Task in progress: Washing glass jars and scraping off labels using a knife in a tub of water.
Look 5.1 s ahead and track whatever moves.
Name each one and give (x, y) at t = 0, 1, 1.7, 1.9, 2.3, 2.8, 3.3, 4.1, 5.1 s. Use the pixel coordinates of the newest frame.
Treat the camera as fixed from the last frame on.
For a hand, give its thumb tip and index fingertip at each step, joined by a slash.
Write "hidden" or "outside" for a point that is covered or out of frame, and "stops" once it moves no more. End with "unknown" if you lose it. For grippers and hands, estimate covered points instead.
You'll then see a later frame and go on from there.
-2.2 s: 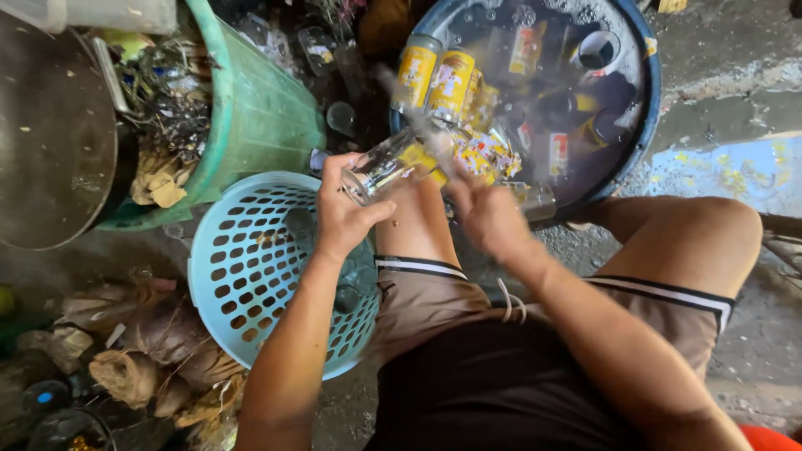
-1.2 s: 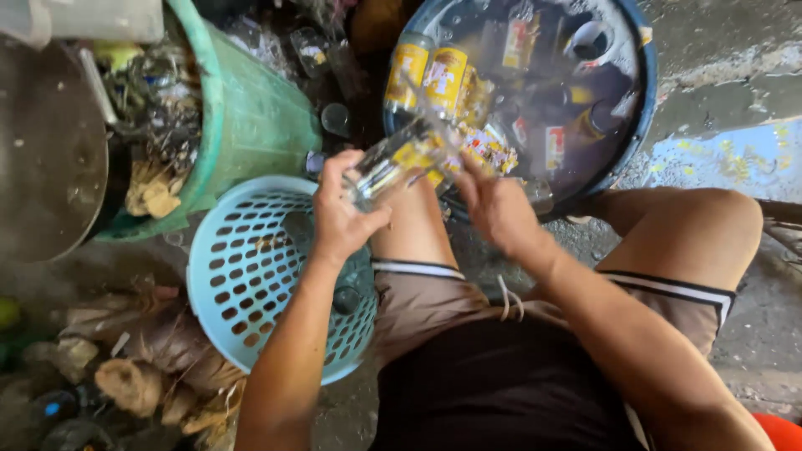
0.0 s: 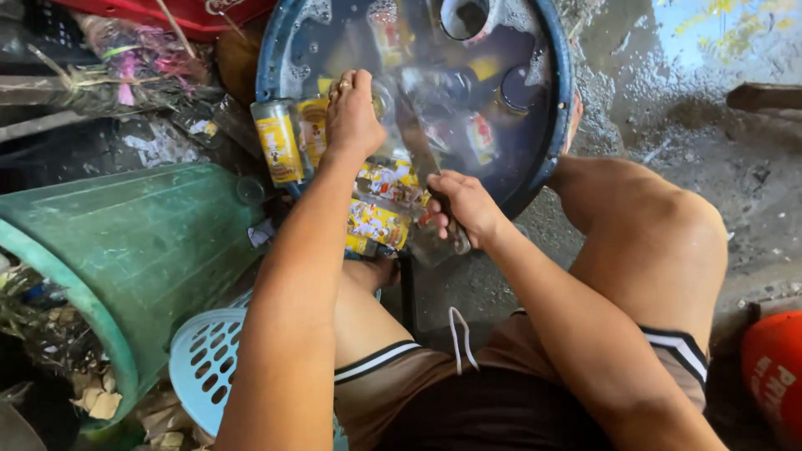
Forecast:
clear glass jar: (382, 103) (290, 274) (276, 319) (275, 324) (287, 308) (274, 323) (290, 332) (279, 338) (276, 323)
kitchen knife: (426, 160) (392, 201) (281, 269) (292, 276) (293, 318) (291, 332) (286, 289) (281, 319) (286, 305)
left hand: (367, 123)/(367, 91) (300, 308)/(245, 277) (292, 354)/(239, 331) (293, 354)/(239, 333) (295, 345)/(247, 326) (295, 350)/(235, 334) (299, 348)/(263, 346) (297, 369)/(238, 347) (296, 358)/(239, 333)
right hand: (433, 176)/(437, 184) (407, 244)/(409, 216) (339, 319)/(333, 288) (334, 320)/(326, 285) (354, 328)/(340, 295) (353, 349)/(335, 317) (348, 314)/(336, 284) (333, 347)/(347, 321) (344, 333)/(334, 298)

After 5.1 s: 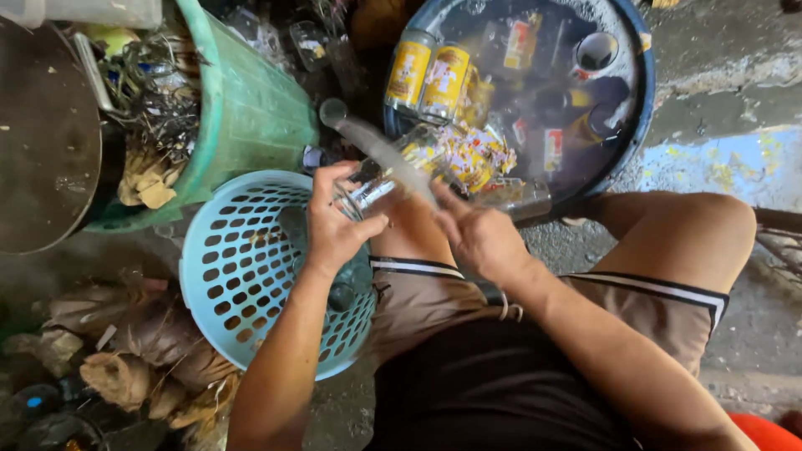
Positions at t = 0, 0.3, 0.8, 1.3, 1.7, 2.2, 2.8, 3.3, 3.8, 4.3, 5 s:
clear glass jar: (388, 177) (398, 169) (492, 96) (507, 82) (504, 83) (431, 149) (397, 172) (402, 179) (400, 175) (398, 169) (414, 171)
kitchen knife: (401, 168) (440, 134) (545, 153) (539, 141) (549, 127) (529, 139) (416, 150) (437, 148) (430, 148) (422, 154) (411, 178)
left hand: (386, 218)/(352, 171) (393, 215)/(359, 165) (471, 123)/(471, 81) (494, 97)/(501, 68) (488, 104)/(493, 67) (414, 189)/(393, 131) (389, 214)/(366, 163) (391, 218)/(370, 167) (395, 212)/(371, 162) (392, 210)/(365, 161) (404, 211)/(383, 157)
right hand: (442, 211)/(439, 183) (455, 197)/(456, 190) (543, 161)/(532, 175) (539, 155)/(526, 165) (547, 144)/(532, 158) (530, 169)/(528, 160) (454, 196)/(450, 174) (462, 196)/(458, 170) (456, 196)/(454, 170) (456, 205)/(453, 179) (445, 215)/(443, 196)

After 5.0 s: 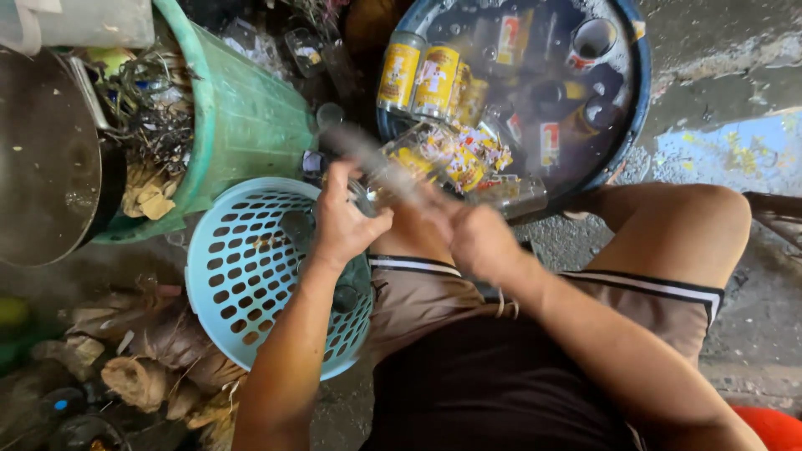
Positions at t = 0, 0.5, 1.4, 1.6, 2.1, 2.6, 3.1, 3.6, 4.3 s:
clear glass jar: (395, 169) (484, 88) (500, 71) (478, 77) (394, 175) (384, 177) (384, 178) (400, 166) (471, 77)
kitchen knife: (392, 177) (537, 141) (540, 115) (541, 118) (447, 150) (415, 161) (413, 160) (464, 150) (518, 140)
left hand: (387, 209)/(362, 157) (461, 113)/(466, 75) (480, 92)/(484, 57) (456, 111)/(450, 60) (389, 215)/(362, 167) (392, 212)/(359, 165) (392, 211)/(358, 164) (397, 201)/(368, 155) (463, 106)/(455, 66)
right hand: (427, 212)/(426, 192) (533, 148)/(524, 168) (538, 137)/(532, 161) (536, 148)/(528, 149) (458, 207)/(454, 182) (452, 207)/(447, 190) (445, 211)/(438, 183) (486, 184)/(488, 193) (528, 152)/(526, 170)

